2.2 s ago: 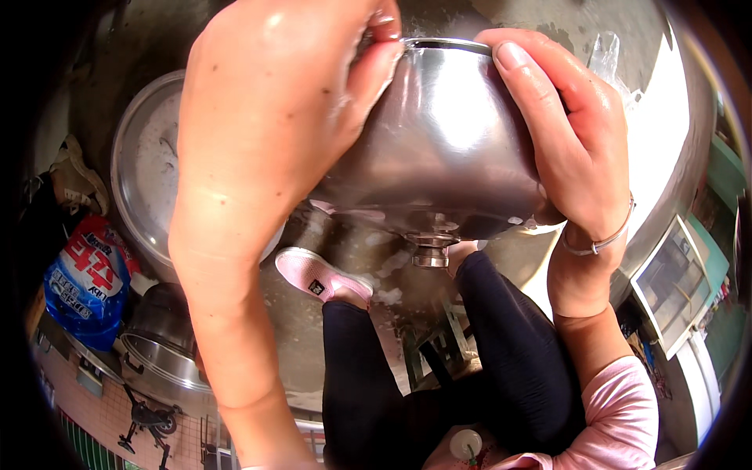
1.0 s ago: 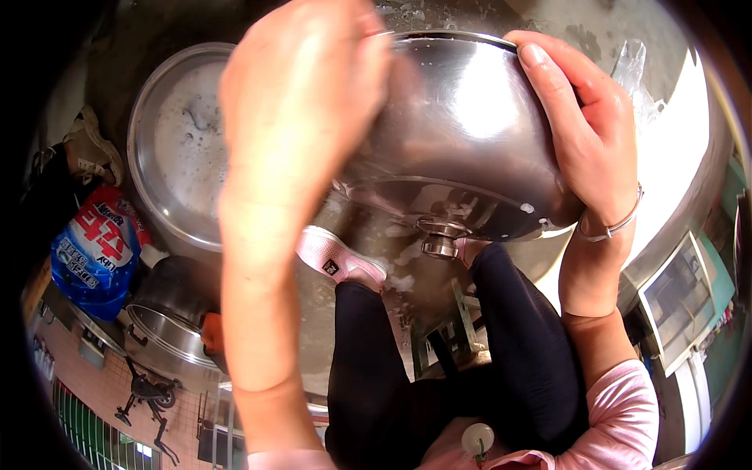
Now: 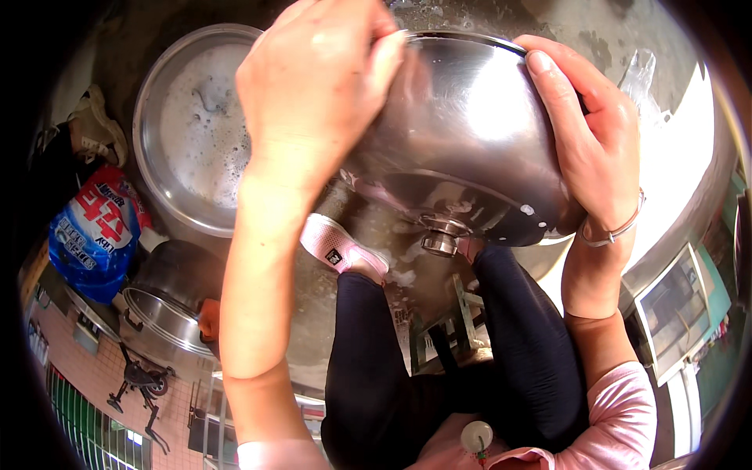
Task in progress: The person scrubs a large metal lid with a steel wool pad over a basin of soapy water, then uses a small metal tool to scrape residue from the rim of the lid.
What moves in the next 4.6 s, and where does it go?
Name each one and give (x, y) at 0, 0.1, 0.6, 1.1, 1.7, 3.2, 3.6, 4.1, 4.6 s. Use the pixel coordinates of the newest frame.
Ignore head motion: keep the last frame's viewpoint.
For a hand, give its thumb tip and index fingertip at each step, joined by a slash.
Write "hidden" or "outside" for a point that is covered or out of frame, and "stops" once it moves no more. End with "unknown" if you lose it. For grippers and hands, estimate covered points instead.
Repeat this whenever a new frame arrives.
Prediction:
steel wool pad: hidden (348, 55) hidden hidden hidden (343, 59) (351, 87) (356, 72) (363, 51)
left hand: (396, 37)/(378, 39) (380, 41)/(362, 45) (423, 28)/(409, 30) (405, 27)/(397, 28) (450, 30)/(443, 28) (402, 40)/(393, 30) (383, 62)/(404, 43) (407, 56)/(417, 42) (414, 38)/(388, 16)
right hand: (535, 59)/(520, 45) (531, 59)/(517, 45) (526, 59)/(517, 47) (525, 62)/(514, 48) (527, 65)/(514, 52) (574, 100)/(558, 126) (566, 96)/(553, 121) stops

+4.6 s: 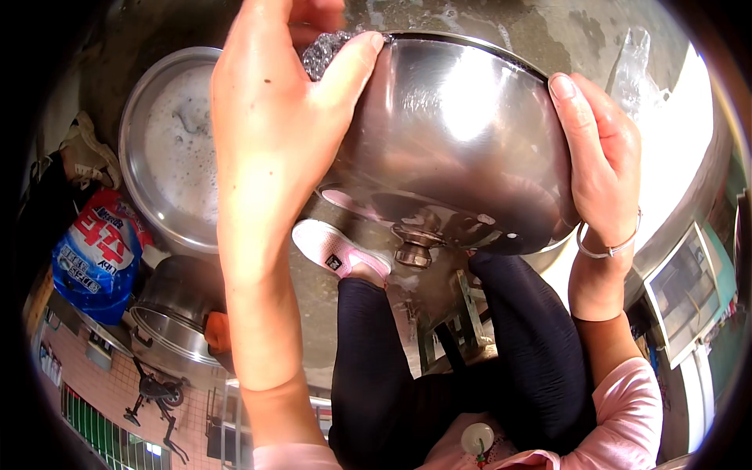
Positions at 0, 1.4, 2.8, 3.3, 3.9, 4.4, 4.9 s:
large shiny domed steel lid with metal knob: (444, 145) (445, 144) (447, 146) (450, 152) (443, 162) (437, 158) (429, 154)
steel wool pad: (327, 54) (335, 73) hidden (285, 52) (314, 57) (318, 86) (287, 128)
left hand: (380, 33)/(348, 13) (373, 44)/(348, 36) (432, 34)/(406, 29) (490, 47)/(460, 35) (477, 62)/(450, 52) (322, 65)/(315, 69) (279, 81)/(278, 76)
right hand: (556, 80)/(547, 108) (555, 88)/(545, 121) (548, 85)/(545, 117) (579, 63)/(533, 106) (547, 65)/(516, 103) (544, 52)/(504, 88) (551, 56)/(511, 75)

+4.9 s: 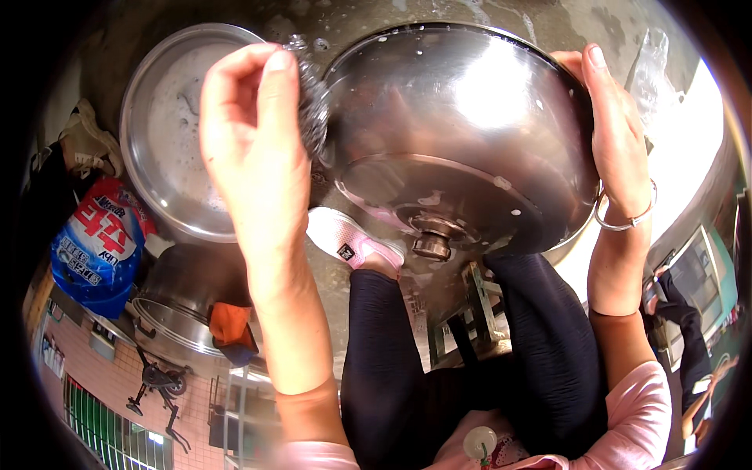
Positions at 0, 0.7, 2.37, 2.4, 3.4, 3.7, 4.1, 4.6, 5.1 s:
steel wool pad: (308, 103) (232, 130) (339, 80) (341, 79) (383, 86) (348, 88) (327, 102) (321, 102) (293, 126)
left hand: (302, 51)/(300, 46) (241, 125)/(222, 112) (380, 53)/(384, 36) (381, 52)/(386, 35) (415, 53)/(414, 40) (504, 52)/(501, 45) (357, 63)/(358, 54) (468, 47)/(465, 35) (450, 43)/(449, 37)
right hand: (589, 50)/(544, 65) (582, 57)/(540, 68) (553, 67)/(540, 70) (552, 68)/(540, 70) (550, 71)/(542, 80) (551, 74)/(542, 82) (554, 72)/(546, 83) (557, 74)/(547, 85) (552, 71)/(546, 84)

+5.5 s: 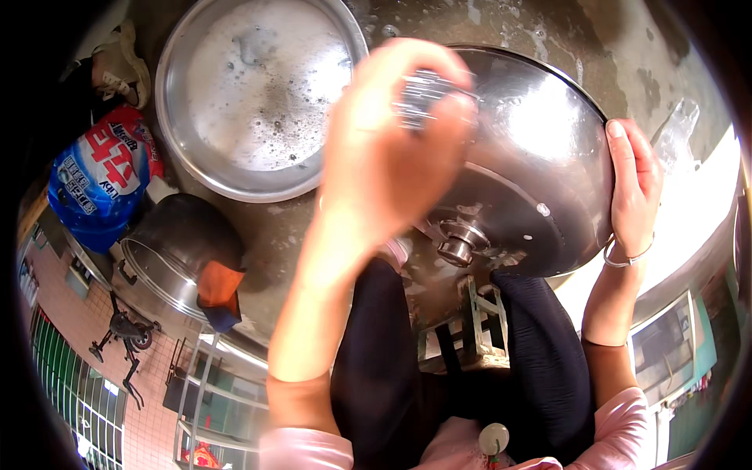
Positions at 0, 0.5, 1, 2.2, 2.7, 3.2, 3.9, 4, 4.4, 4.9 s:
steel wool pad: (421, 100) (420, 47) (440, 35) (439, 33) (340, 8) outside (364, 29) (354, 60) (316, 113) (318, 110)
left hand: (476, 107)/(481, 86) (465, 43)/(464, 36) (473, 43)/(472, 30) (472, 43)/(474, 36) (484, 42)/(478, 36) (492, 48)/(490, 43) outside (303, 56)/outside (292, 103)/(262, 103) (329, 111)/(315, 91)

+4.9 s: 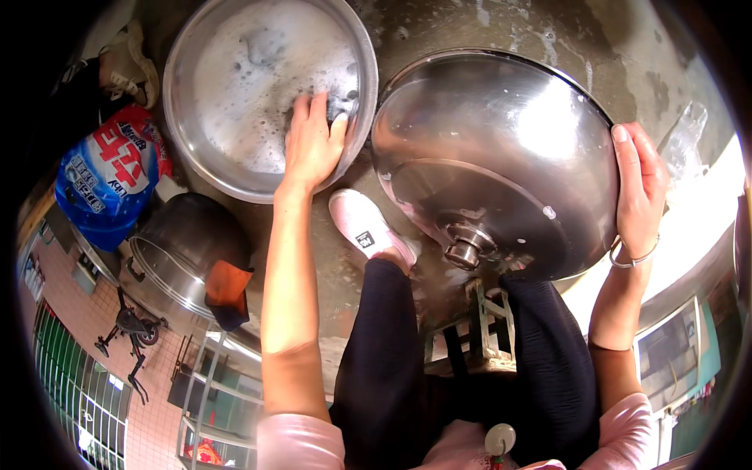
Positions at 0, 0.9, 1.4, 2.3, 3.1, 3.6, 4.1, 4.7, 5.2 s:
large shiny domed steel lid with metal knob: (496, 164) (507, 163) (510, 164) (510, 166) (500, 168) (496, 170) (491, 171) (491, 181) (486, 179)
steel wool pad: (329, 112) (491, 55) (471, 46) hidden (451, 49) hidden hidden (476, 52) (345, 191)
left hand: (340, 113)/(326, 93) (503, 57)/(511, 44) (481, 49)/(484, 42) (559, 60)/(552, 51) (466, 54)/(451, 46) (494, 48)/(488, 45) (538, 60)/(541, 59) (571, 110)/(572, 99) (362, 175)/(355, 166)

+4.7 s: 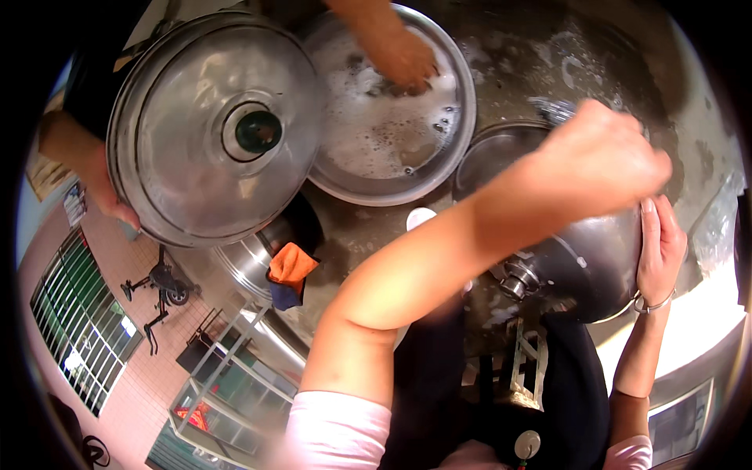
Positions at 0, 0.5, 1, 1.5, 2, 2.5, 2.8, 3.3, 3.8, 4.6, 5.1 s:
large shiny domed steel lid with metal knob: (552, 223) (549, 221) (556, 217) (565, 217) (565, 219) (575, 221) (584, 222) (591, 225) (599, 234) (594, 230) (602, 235)
steel wool pad: (557, 113) (434, 207) (499, 149) (528, 138) (521, 136) (544, 158) (592, 193) (592, 184) (561, 150) (567, 149) (634, 203)
left hand: (623, 171)/(625, 162) (450, 197)/(446, 188) (512, 140)/(507, 125) (544, 131)/(542, 117) (619, 172)/(616, 167) (563, 147)/(563, 139) (610, 176)/(617, 167) (609, 171)/(611, 158) (585, 137)/(587, 134) (629, 200)/(639, 192) (636, 202)/(642, 198)
right hand: (651, 199)/(644, 201) (647, 199)/(643, 215) (646, 197)/(641, 209) (644, 198)/(639, 209) (642, 199)/(639, 208) (663, 218)/(640, 212) (679, 225)/(643, 218) (652, 242)/(643, 233) (645, 242)/(644, 261) (663, 207)/(636, 212) (665, 218)/(631, 220)

